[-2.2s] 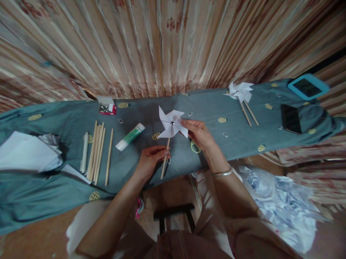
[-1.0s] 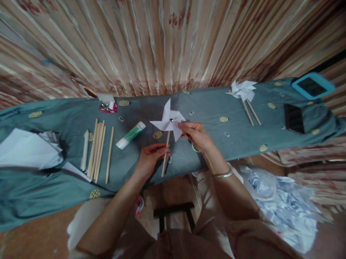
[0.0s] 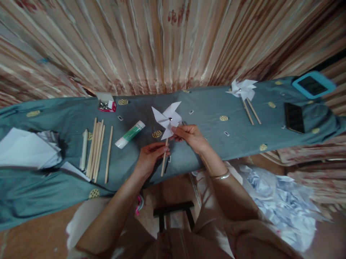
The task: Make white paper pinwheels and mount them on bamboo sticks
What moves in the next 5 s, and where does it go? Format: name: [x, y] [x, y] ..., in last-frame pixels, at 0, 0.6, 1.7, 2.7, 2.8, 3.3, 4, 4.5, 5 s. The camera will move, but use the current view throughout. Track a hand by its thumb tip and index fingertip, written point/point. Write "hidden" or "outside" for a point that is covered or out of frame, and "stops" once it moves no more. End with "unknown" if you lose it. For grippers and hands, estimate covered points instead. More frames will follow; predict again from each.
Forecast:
white paper pinwheel on bamboo stick: [169, 127] [172, 129] [171, 128] [169, 128] [169, 128] [168, 127] [157, 124] [147, 120] [164, 113]
left hand: [171, 147]/[167, 145] [172, 150]/[169, 148] [172, 149]/[169, 146] [171, 147]/[167, 145] [171, 147]/[168, 144] [171, 147]/[167, 145] [165, 143]/[162, 141] [158, 141]/[157, 137] [163, 142]/[160, 135]
right hand: [170, 129]/[172, 138] [190, 113]/[189, 118] [181, 120]/[185, 128] [176, 124]/[179, 131] [176, 124]/[179, 131] [172, 127]/[175, 132] [163, 142]/[167, 145] [154, 156]/[159, 154] [164, 147]/[169, 148]

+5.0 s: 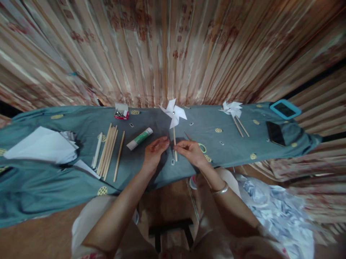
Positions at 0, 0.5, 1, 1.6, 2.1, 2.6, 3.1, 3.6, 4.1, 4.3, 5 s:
white paper pinwheel on bamboo stick: [174, 119] [226, 111] [228, 114] [227, 117] stops
left hand: [171, 142]/[168, 139] [173, 146]/[170, 143] [172, 147]/[170, 144] [179, 157]/[178, 156] unknown
right hand: [171, 148]/[175, 151] [228, 128]/[230, 129] [230, 124]/[236, 125] [197, 128]/[199, 131] [161, 151]/[160, 152] [161, 153]/[160, 153] stops

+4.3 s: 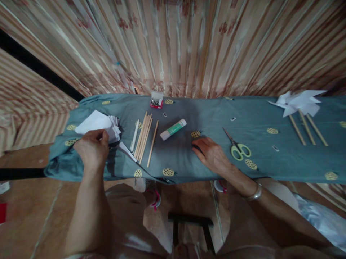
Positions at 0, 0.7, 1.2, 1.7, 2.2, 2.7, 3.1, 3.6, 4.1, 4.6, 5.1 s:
white square paper sheet: [96, 123] [96, 123] [96, 124] [96, 124] [162, 138] [205, 158] [208, 152] [212, 154] stops
left hand: [106, 133]/[104, 131] [107, 135]/[105, 133] [104, 133]/[102, 132] [100, 131]/[99, 131] [154, 138]/[153, 138] [198, 143]/[188, 144] [198, 140]/[189, 141] [197, 162]/[203, 157] [203, 158]/[203, 157] [210, 174]/[218, 164] [210, 176]/[215, 164]
right hand: [193, 148]/[191, 146] [193, 149]/[191, 146] [193, 149]/[191, 145] [193, 148]/[191, 145] [197, 148]/[194, 145] [221, 144]/[214, 141] [205, 171]/[201, 158] [216, 166]/[210, 166] [219, 158]/[216, 160] [218, 155]/[217, 158] [217, 153]/[218, 157]

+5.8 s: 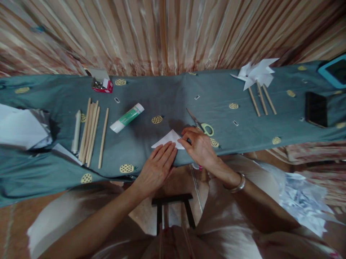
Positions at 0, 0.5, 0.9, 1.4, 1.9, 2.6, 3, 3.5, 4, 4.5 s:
white square paper sheet: [171, 140] [171, 139] [171, 139] [172, 140] [173, 141] [174, 142] [176, 142] [172, 146] [168, 154] [163, 149]
left hand: [174, 165]/[177, 150] [174, 165]/[178, 150] [175, 164]/[177, 149] [173, 164]/[175, 150] [159, 163]/[158, 152] [161, 149]/[164, 137] [162, 147]/[169, 143] [163, 156]/[166, 153] [160, 164]/[163, 159] [158, 159]/[158, 154]
right hand: [176, 137]/[181, 142] [176, 136]/[180, 142] [176, 141]/[181, 142] [179, 145]/[181, 140] [189, 148]/[186, 143] [187, 140]/[179, 132] [180, 141]/[177, 137] [192, 146]/[174, 137] [180, 158]/[174, 158] [174, 147]/[172, 149]

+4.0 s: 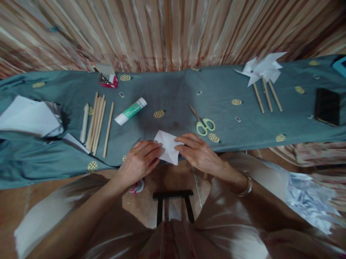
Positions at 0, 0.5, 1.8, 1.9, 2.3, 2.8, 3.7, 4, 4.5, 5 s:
white square paper sheet: [168, 147] [164, 142] [164, 139] [164, 139] [164, 139] [165, 138] [164, 142] [164, 142] [162, 138] [163, 135]
left hand: [160, 155]/[163, 151] [158, 150]/[159, 146] [166, 163]/[170, 146] [166, 164]/[169, 146] [167, 163]/[168, 146] [166, 164]/[168, 146] [149, 164]/[153, 157] [148, 164]/[153, 157] [143, 158]/[147, 148] [163, 142]/[157, 149]
right hand: [180, 150]/[174, 151] [174, 140]/[172, 142] [172, 137]/[172, 140] [172, 137]/[172, 140] [173, 136]/[172, 140] [171, 142]/[173, 137] [188, 139]/[182, 138] [182, 137]/[177, 135] [180, 137]/[179, 140] [184, 131]/[181, 131]

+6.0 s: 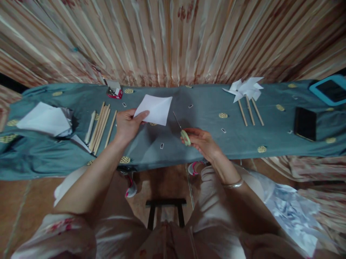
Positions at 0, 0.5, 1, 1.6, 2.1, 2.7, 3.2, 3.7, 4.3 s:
white square paper sheet: [154, 109] [153, 108] [154, 111] [156, 113] [155, 113] [157, 114] [158, 115] [160, 117] [160, 117]
green-handled scissors: [183, 132] [176, 144] [172, 145] stops
left hand: [149, 112]/[146, 118] [148, 111]/[145, 117] [148, 115]/[146, 120] [150, 116]/[148, 123] [150, 117]/[148, 121] [153, 118]/[151, 121] [154, 119]/[151, 122] [156, 120]/[153, 123] [155, 121]/[153, 125]
right hand: [183, 138]/[183, 132] [174, 150]/[167, 144] [170, 152]/[165, 145] [169, 153]/[165, 145] stops

